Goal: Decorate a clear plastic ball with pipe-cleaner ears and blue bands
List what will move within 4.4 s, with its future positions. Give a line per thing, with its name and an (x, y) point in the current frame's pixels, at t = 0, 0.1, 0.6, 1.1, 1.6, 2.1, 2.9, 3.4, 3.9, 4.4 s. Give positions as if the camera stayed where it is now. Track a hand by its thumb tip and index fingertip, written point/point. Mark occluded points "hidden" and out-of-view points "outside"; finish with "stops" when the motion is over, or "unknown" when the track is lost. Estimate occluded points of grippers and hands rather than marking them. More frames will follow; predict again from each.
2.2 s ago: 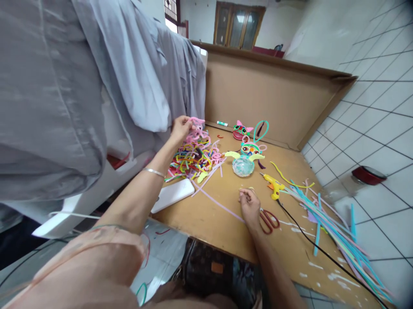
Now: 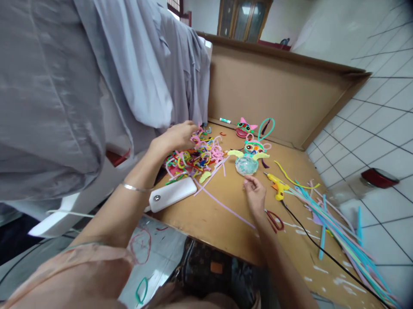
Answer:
left hand: (198, 146)/(202, 134) (210, 146)/(212, 135) (246, 169)/(243, 162) (249, 172)/(242, 163) (249, 170)/(241, 161) (236, 152)/(244, 158) (248, 168)/(241, 158) (248, 176)/(242, 162) stops

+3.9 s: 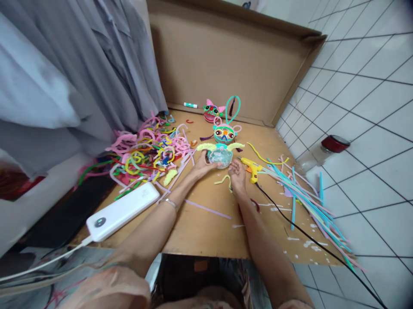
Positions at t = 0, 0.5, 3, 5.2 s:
left hand: (221, 165)/(214, 150) (220, 163)/(212, 151) (212, 161)/(206, 154) (210, 169)/(205, 173)
right hand: (229, 169)/(233, 161) (230, 169)/(233, 161) (231, 172)/(232, 163) (391, 136)/(375, 136)

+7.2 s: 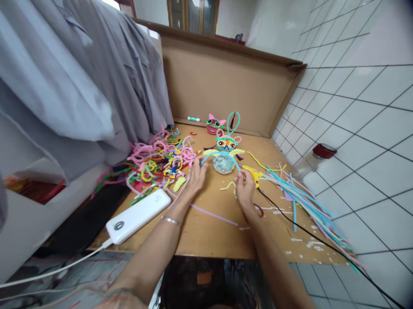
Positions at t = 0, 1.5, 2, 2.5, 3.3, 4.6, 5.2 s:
light blue pipe cleaner: (221, 153) (223, 151) (224, 150) (224, 149) (221, 166) (229, 156) (237, 160)
left hand: (204, 163)/(206, 160) (224, 170)/(221, 176) (224, 174)/(223, 179) (226, 176)/(222, 182) (208, 170)/(208, 175) (223, 176)/(219, 180) (223, 177)/(219, 181)

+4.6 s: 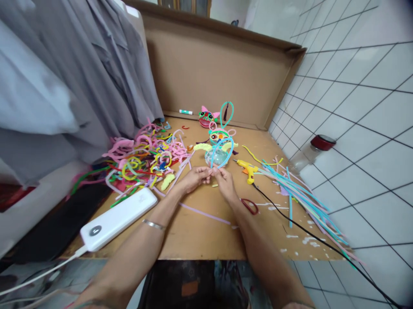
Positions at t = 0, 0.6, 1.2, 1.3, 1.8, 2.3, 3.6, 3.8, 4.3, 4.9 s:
light blue pipe cleaner: (222, 150) (230, 154) (226, 148) (215, 149) (195, 154) (195, 154) (200, 164) (199, 163) (201, 155) (208, 144)
left hand: (215, 172)/(211, 177) (215, 173)/(212, 177) (217, 173)/(214, 175) (217, 172)/(213, 172) (211, 162)/(206, 168) (212, 162)/(207, 167) (193, 151)/(187, 157) (186, 148)/(181, 153) (191, 150)/(191, 151) (212, 166)/(211, 170)
right hand: (213, 168)/(209, 173) (212, 171)/(214, 171) (218, 167)/(219, 171) (216, 169)/(216, 173) (218, 168)/(216, 169) (216, 169)/(214, 170) (216, 174)/(215, 177) (217, 173)/(216, 177) (216, 171)/(216, 174) (217, 169)/(216, 170)

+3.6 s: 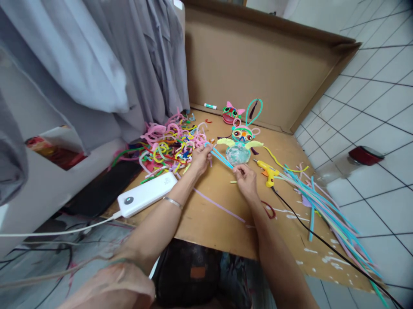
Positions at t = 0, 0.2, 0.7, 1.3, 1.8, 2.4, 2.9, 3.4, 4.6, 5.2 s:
light blue pipe cleaner: (221, 158) (220, 157) (223, 150) (233, 140) (238, 161) (234, 162) (220, 138) (247, 156) (219, 155) (218, 154)
left hand: (216, 145)/(209, 149) (210, 141)/(205, 145) (216, 143)/(214, 144) (234, 162)/(231, 166) (222, 163)/(223, 165) (218, 159)/(215, 162) (223, 157)/(219, 157) (237, 168)/(235, 168) (236, 162)/(231, 163) (236, 162)/(232, 163)
right hand: (236, 170)/(234, 174) (236, 170)/(235, 174) (236, 168)/(236, 171) (237, 165)/(236, 167) (256, 162)/(252, 155) (252, 164)/(249, 164) (254, 160)/(250, 161) (236, 167)/(236, 166) (241, 164)/(238, 164) (242, 163)/(237, 164)

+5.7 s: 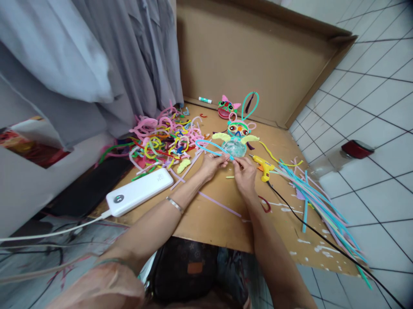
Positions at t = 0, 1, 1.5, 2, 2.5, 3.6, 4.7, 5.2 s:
light blue pipe cleaner: (214, 149) (230, 159) (231, 154) (229, 161) (229, 160) (226, 161) (222, 159) (227, 161)
left hand: (232, 157)/(227, 158) (213, 159)/(217, 157) (220, 153)/(223, 149) (219, 152)/(217, 149) (219, 151)/(213, 151) (218, 152)/(214, 151) stops
right hand: (235, 161)/(230, 161) (247, 164)/(245, 164) (245, 156)/(244, 158) (244, 158)/(242, 161) (242, 158)/(242, 160) (240, 158)/(241, 159) (234, 158)/(235, 159) (239, 160)/(241, 161)

